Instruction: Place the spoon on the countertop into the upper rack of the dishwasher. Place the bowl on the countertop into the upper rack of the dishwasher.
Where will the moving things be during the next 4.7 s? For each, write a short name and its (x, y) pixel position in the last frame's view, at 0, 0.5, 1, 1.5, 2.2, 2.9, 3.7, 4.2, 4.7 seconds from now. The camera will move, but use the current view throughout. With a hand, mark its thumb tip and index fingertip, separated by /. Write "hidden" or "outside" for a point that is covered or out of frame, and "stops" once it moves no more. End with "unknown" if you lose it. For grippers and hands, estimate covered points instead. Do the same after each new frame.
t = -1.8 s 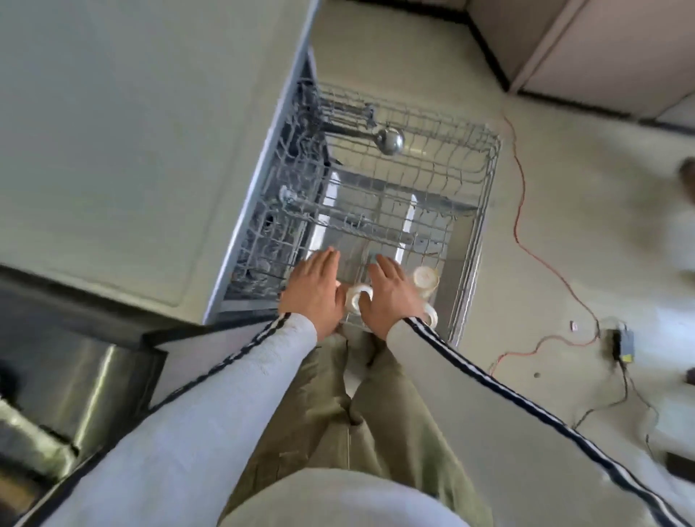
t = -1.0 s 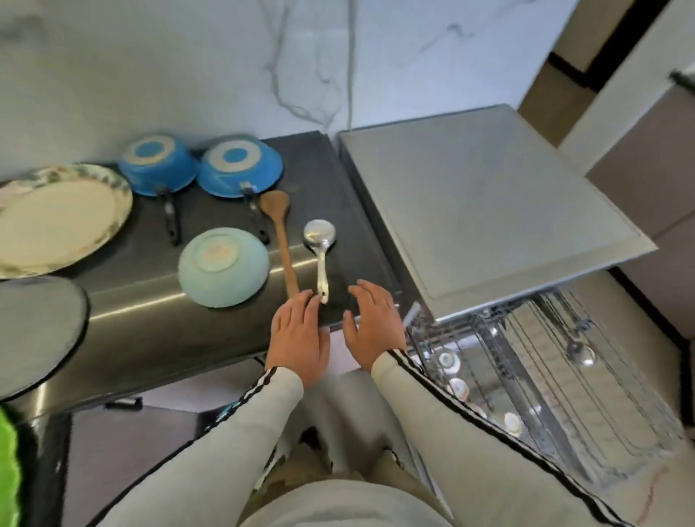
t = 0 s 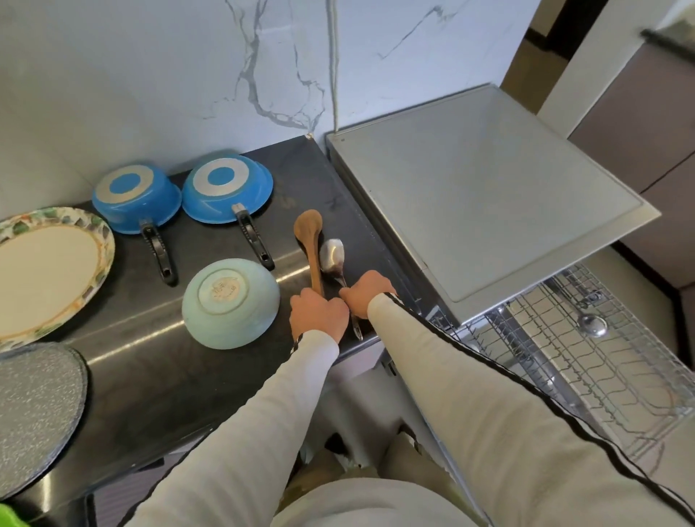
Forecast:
wooden spoon: (314, 261) (527, 275) (611, 372) (575, 325) (552, 316) (538, 315) stops
small steel ladle: (340, 277) (493, 303) (634, 409) (636, 378) (627, 371) (620, 370) stops
left hand: (332, 301)/(323, 300) (484, 337)/(488, 309) (552, 390)/(558, 374) (546, 312)/(546, 307) (537, 295)/(534, 297) (525, 290)/(527, 288) (538, 384)/(540, 353) (334, 383)/(321, 343) (227, 371)/(180, 341)
right hand: (342, 292)/(354, 298) (487, 333)/(491, 325) (626, 410)/(626, 409) (655, 398)/(640, 382) (646, 392)/(641, 382) (611, 384)/(605, 380) (573, 400)/(581, 376) (399, 383)/(403, 346) (255, 361)/(271, 306)

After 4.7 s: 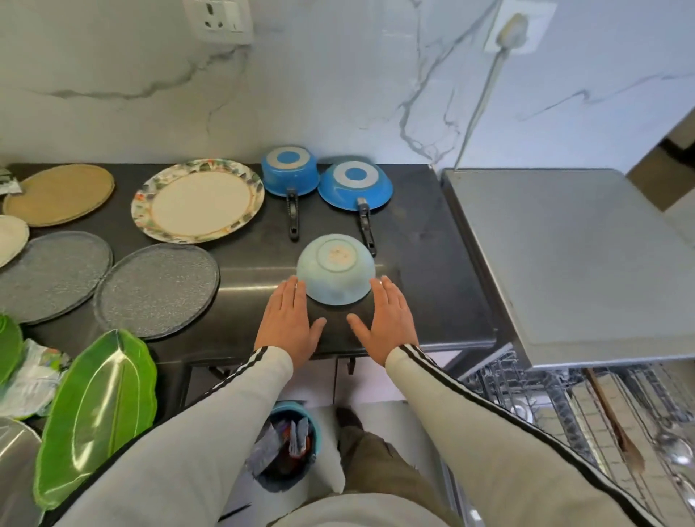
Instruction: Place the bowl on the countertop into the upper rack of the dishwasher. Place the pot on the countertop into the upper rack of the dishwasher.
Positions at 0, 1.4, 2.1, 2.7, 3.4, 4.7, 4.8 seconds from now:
pale blue bowl: (336, 268) (546, 422) (573, 423) (538, 387) stops
left hand: (324, 315)/(299, 278) (524, 465)/(529, 372) (569, 448)/(565, 384) (527, 395)/(534, 359) (567, 438)/(565, 403) (300, 225)/(272, 213) (298, 217)/(272, 208)
right hand: (350, 315)/(375, 278) (531, 474)/(621, 456) (582, 457)/(634, 434) (551, 415)/(586, 390) (594, 444)/(609, 423) (348, 231)/(364, 222) (350, 224)/(367, 216)

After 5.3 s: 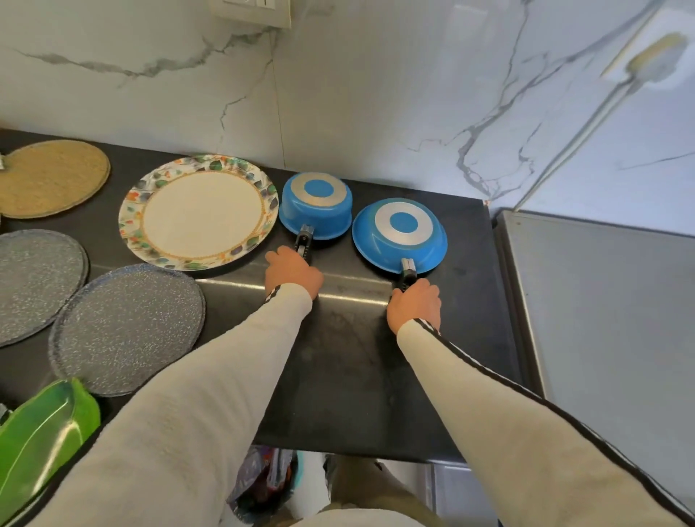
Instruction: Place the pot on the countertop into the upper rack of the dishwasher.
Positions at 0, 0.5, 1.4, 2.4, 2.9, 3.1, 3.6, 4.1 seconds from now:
small blue saucepan: (316, 206) (410, 303) outside outside outside outside outside outside
blue frying pan: (400, 236) (495, 385) outside outside outside outside outside outside
left hand: (307, 271)/(289, 259) (377, 434)/(366, 413) outside outside outside outside outside outside
right hand: (398, 289)/(416, 288) (473, 487)/(492, 483) outside outside outside unknown

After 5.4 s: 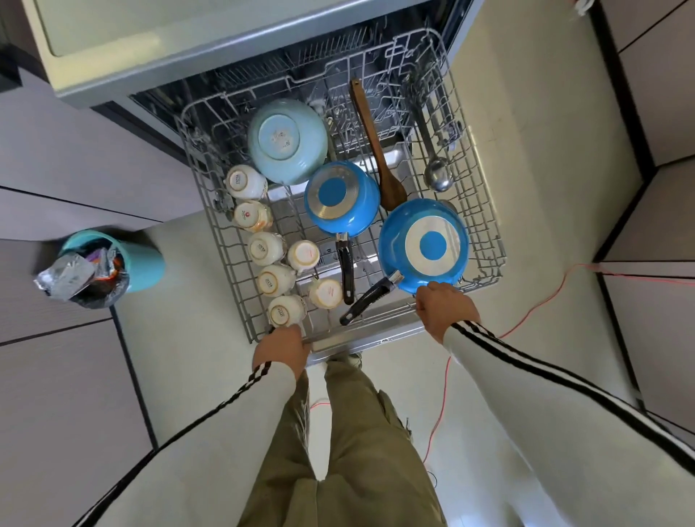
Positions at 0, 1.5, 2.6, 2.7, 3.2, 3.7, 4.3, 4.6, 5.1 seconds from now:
upper dishwasher rack: (342, 190) (300, 75) (270, 98) stops
lower dishwasher rack: hidden (305, 134) (305, 134) (305, 134) (310, 148) (328, 199) (340, 227) stops
left hand: (309, 338)/(299, 338) (267, 164)/(231, 129) (285, 192)/(278, 157) (281, 192)/(273, 158) (296, 232)/(290, 205) (317, 317)/(315, 288) (318, 336)/(322, 315) (304, 340)/(299, 318) (167, 364)/(149, 329)
right hand: (423, 303)/(421, 302) (360, 138)/(351, 101) (342, 161)/(321, 129) (337, 157)/(320, 124) (347, 204)/(335, 179) (371, 291)/(362, 262) (373, 327)/(371, 297) (335, 345)/(337, 307) (223, 374)/(221, 323)

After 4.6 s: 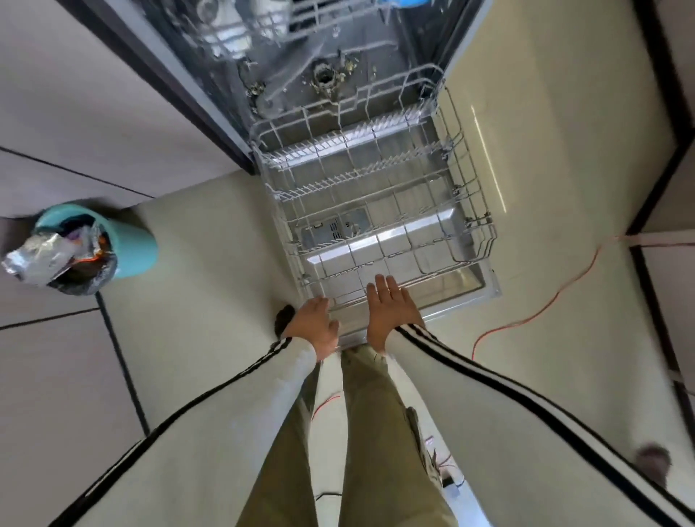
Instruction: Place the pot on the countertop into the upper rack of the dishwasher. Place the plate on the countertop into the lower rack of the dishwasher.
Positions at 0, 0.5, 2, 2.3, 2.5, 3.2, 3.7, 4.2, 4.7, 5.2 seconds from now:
large floral-rimmed plate: hidden hidden hidden outside outside outside (198, 126) (484, 326) (517, 200) (489, 120)
gray speckled plate: hidden hidden outside outside outside outside outside (179, 348) (338, 201) (389, 154)
left hand: (336, 318)/(326, 294) (175, 344)/(147, 298) outside outside outside outside outside (195, 388)/(213, 326) (329, 243)/(348, 204) (390, 181)/(391, 148)
right hand: (373, 324)/(373, 279) (252, 354)/(247, 286) unknown

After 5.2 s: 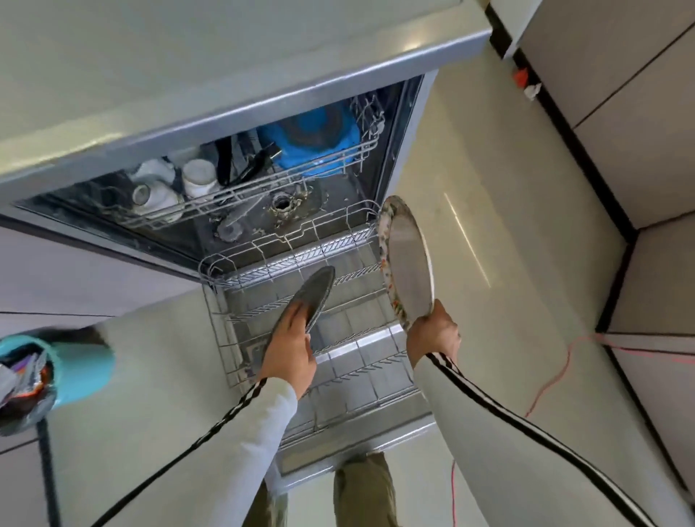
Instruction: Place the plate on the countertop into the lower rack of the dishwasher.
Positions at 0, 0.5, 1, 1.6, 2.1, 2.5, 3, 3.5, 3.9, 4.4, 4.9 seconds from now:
large floral-rimmed plate: (406, 264) (400, 247) (377, 238) (387, 240) stops
gray speckled plate: (301, 312) (322, 289) (314, 310) (311, 326) (319, 299) (334, 281) (260, 285) (267, 264) (339, 246) (356, 236) (364, 249)
left hand: (304, 337)/(305, 303) (323, 317)/(318, 284) (322, 331)/(318, 299) (320, 347)/(316, 317) (328, 316)/(327, 311) (329, 286)/(326, 282) (257, 358)/(240, 331) (231, 372)/(220, 341) (264, 349)/(255, 317) (288, 349)/(280, 319) (291, 349)/(284, 320)
right hand: (427, 318)/(427, 312) (420, 296)/(420, 287) (391, 265)/(397, 261) (403, 297)/(428, 280) (336, 374)/(350, 333) (360, 313)/(366, 317) (280, 316)/(291, 322) (290, 302)/(294, 306) (358, 281)/(364, 284) (366, 272)/(374, 277) (362, 286)/(362, 301)

